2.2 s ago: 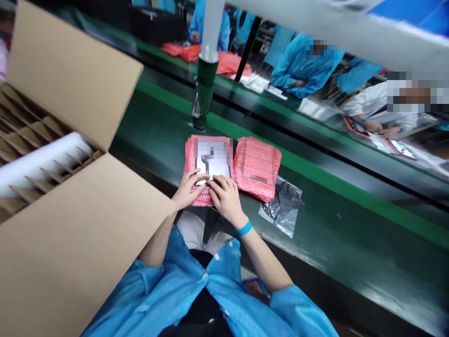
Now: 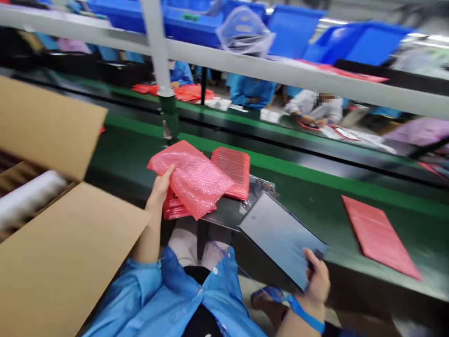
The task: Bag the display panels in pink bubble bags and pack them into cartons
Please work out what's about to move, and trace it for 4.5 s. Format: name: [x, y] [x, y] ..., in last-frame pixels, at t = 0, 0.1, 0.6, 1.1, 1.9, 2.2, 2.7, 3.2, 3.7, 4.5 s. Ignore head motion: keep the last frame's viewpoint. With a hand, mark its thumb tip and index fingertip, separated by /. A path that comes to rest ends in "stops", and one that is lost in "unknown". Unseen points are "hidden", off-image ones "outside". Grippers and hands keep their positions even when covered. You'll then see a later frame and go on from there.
pink bubble bag: [192, 175] [187, 179] [185, 180] [167, 175] stops
display panel: [282, 239] [285, 232] [193, 164] [186, 179] [190, 178] stops
black flex cable: hidden hidden hidden hidden hidden [256, 202] [188, 174] [177, 177] stops
left hand: [173, 164]/[175, 165] [176, 164]/[173, 166] [178, 187]/[178, 177] [174, 185]/[177, 178] [186, 201]/[186, 195] [186, 201]/[187, 197] [185, 201]/[183, 195] [185, 201]/[182, 193] [184, 200]/[182, 192] [185, 201]/[186, 191]
right hand: [301, 247]/[304, 251] [302, 244]/[306, 246] [201, 182]/[200, 174] [206, 197]/[211, 187] [253, 211]/[258, 218] [261, 206]/[263, 213] [183, 191]/[191, 192] [181, 194]/[191, 194] [183, 195]/[190, 195] [194, 206]/[185, 197]

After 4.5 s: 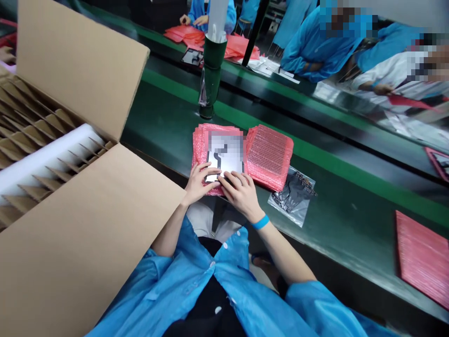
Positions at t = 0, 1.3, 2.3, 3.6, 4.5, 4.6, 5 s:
pink bubble bag: [269, 155] [280, 164] [248, 165] [234, 185] stops
left hand: [218, 182]/[221, 172] [256, 192]/[258, 180] [229, 148]/[241, 149] [220, 179]/[224, 176] stops
right hand: [225, 189]/[217, 178] [303, 184]/[301, 168] [276, 221]/[271, 213] [270, 190]/[268, 182] [289, 202]/[292, 205] [289, 202]/[289, 207] [290, 197]/[293, 202]

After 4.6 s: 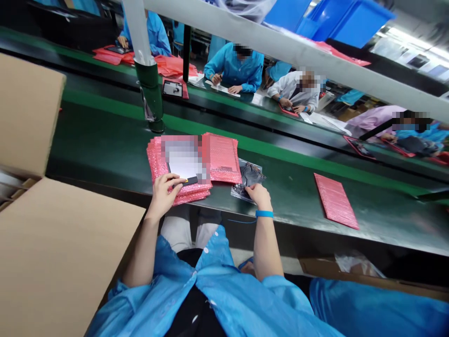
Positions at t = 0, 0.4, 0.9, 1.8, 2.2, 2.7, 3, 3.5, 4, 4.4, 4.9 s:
black flex cable: hidden hidden hidden [252, 181] [238, 170] [181, 163] stops
right hand: [246, 188]/[248, 192] [246, 184]/[249, 187] [253, 184]/[256, 189] [253, 182]/[258, 188] [227, 176]/[229, 177] [181, 175]/[190, 175] [180, 175]/[190, 176] [182, 177]/[190, 176] [187, 181]/[185, 178] [190, 190]/[182, 182] [220, 180]/[218, 167]

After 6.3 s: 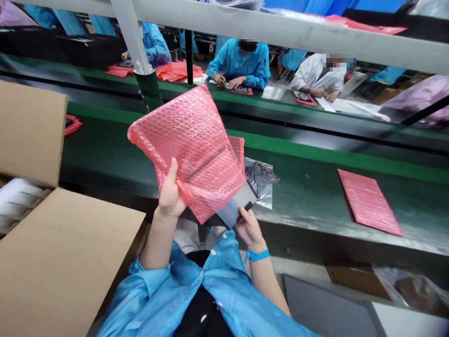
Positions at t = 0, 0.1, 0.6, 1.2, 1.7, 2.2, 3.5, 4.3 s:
pink bubble bag: [189, 150] [172, 149] [182, 170] [202, 190] stops
display panel: [226, 192] [237, 202] [224, 163] [187, 163] stops
black flex cable: hidden hidden hidden hidden [256, 184] [222, 162] [183, 159] [182, 161]
left hand: [174, 155]/[192, 152] [161, 154]/[175, 150] [166, 162]/[156, 152] [186, 188]/[188, 182] [185, 188]/[188, 184] [184, 187]/[188, 183] [184, 188]/[183, 181] [184, 188]/[183, 180]
right hand: [239, 206]/[238, 207] [260, 212]/[262, 217] [235, 177]/[238, 180] [242, 190]/[243, 196] [256, 194]/[262, 200] [216, 177]/[225, 177] [180, 177]/[187, 173] [180, 177]/[188, 174]

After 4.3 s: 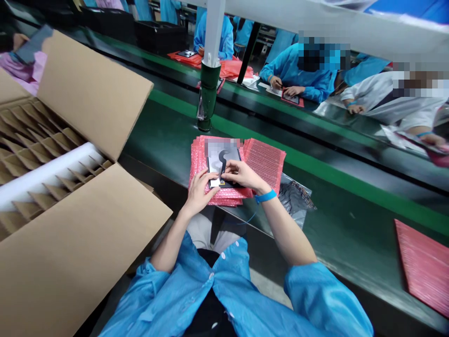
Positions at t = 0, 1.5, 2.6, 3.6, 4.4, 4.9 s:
pink bubble bag: [265, 164] [265, 164] [269, 162] [242, 159] [223, 163] [201, 156]
display panel: [224, 161] [224, 161] [224, 161] [246, 196] [274, 261] [225, 163]
left hand: [217, 187]/[218, 179] [218, 186]/[222, 179] [218, 187]/[221, 176] [229, 163]/[236, 163] [211, 150]/[211, 149] [201, 166]/[202, 155]
right hand: [220, 176]/[225, 174] [228, 189]/[222, 183] [284, 175]/[278, 174] [253, 218]/[238, 207] [306, 259]/[301, 262] [224, 185]/[219, 170]

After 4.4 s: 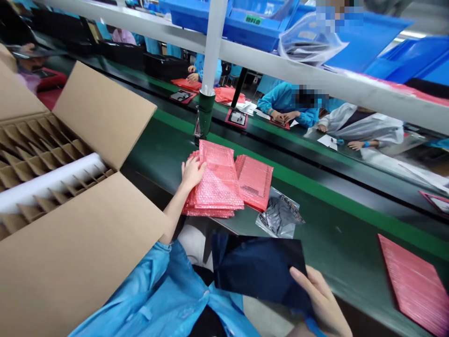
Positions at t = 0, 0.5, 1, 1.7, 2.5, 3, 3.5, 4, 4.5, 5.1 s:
pink bubble bag: [216, 176] [196, 168] stops
display panel: [261, 270] [218, 175] stops
black flex cable: hidden hidden hidden [274, 215] [214, 176] stops
left hand: [205, 163]/[205, 162] [195, 177]/[197, 167] [213, 196]/[216, 194] [212, 196]/[215, 194] [210, 197]/[211, 186] [211, 196]/[211, 185] [211, 197]/[213, 184] [210, 197]/[214, 189] stops
right hand: [289, 266]/[286, 272] [216, 196]/[212, 181] [279, 220]/[281, 219] [274, 226]/[279, 233] [211, 186]/[220, 190] [209, 184]/[218, 188] [209, 187]/[219, 189] [218, 201]/[213, 194] [216, 204]/[210, 192] [238, 198]/[240, 185]

